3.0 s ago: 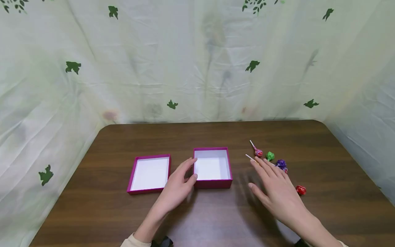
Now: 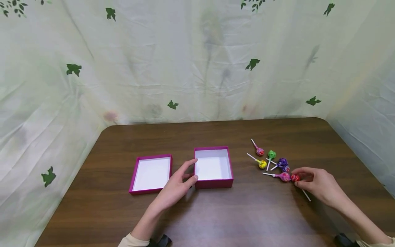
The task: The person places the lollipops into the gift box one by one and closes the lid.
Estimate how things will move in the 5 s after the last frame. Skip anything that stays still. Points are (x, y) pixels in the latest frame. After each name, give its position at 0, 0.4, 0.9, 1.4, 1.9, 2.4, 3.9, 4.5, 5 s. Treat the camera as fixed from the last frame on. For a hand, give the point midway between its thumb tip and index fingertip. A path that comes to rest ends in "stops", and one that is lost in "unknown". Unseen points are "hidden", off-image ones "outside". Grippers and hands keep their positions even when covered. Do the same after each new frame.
red lollipop: (296, 178) (298, 175) (284, 170) (267, 168) (255, 166) (239, 162) (202, 159) (198, 159) (198, 159)
right hand: (287, 178) (289, 176) (277, 170) (262, 170) (249, 168) (234, 165) (199, 159) stops

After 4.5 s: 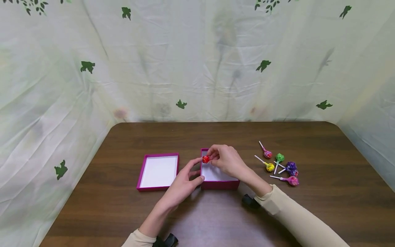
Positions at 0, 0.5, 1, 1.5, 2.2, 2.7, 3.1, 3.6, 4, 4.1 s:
right hand: (205, 159) (204, 159) (201, 159) (199, 159) (199, 156) (212, 159) (234, 166) (255, 167) stops

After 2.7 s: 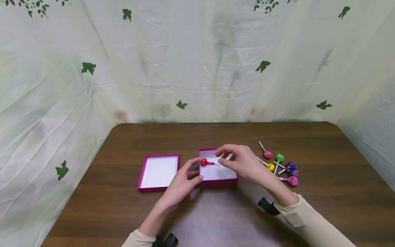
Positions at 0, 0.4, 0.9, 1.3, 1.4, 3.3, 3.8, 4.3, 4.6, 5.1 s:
yellow lollipop: (270, 167) (270, 167) (270, 167) (267, 168) (266, 168) (257, 164) (255, 162) (246, 158) (237, 157) (222, 155)
right hand: (212, 159) (234, 166) (255, 167) (256, 167) (255, 169) (250, 165) (248, 164) (239, 160) (230, 159) (215, 156)

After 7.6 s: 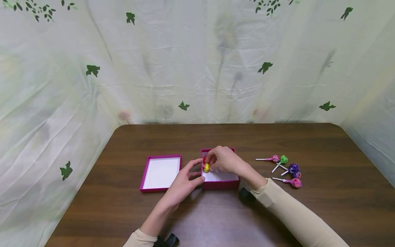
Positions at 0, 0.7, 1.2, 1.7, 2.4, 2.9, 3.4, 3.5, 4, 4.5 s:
pink lollipop: (296, 183) (296, 183) (296, 183) (296, 183) (296, 183) (292, 184) (286, 187) (284, 187) (278, 186) (276, 185)
right hand: (203, 167) (207, 163) (224, 159) (251, 159) (277, 175) (280, 184) (276, 188) (275, 188) (270, 188) (268, 186)

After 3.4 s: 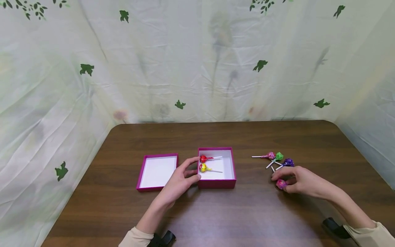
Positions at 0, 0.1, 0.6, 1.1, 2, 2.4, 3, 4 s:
pink lollipop: (281, 184) (279, 184) (273, 182) (271, 181) (268, 175) (264, 171) (252, 162) (218, 159)
right hand: (271, 184) (270, 184) (266, 184) (264, 183) (261, 177) (257, 172) (246, 164) (213, 162)

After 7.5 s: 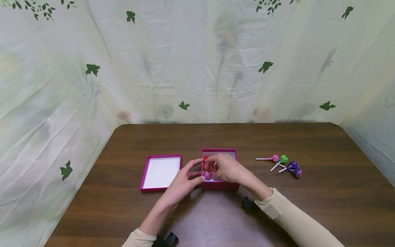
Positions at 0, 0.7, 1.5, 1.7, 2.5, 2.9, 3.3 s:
pink lollipop: (276, 158) (276, 158) hidden hidden (274, 155) (274, 154) (266, 155)
right hand: (204, 173) (205, 165) (242, 160) (252, 159) (267, 156) (268, 152) (258, 155)

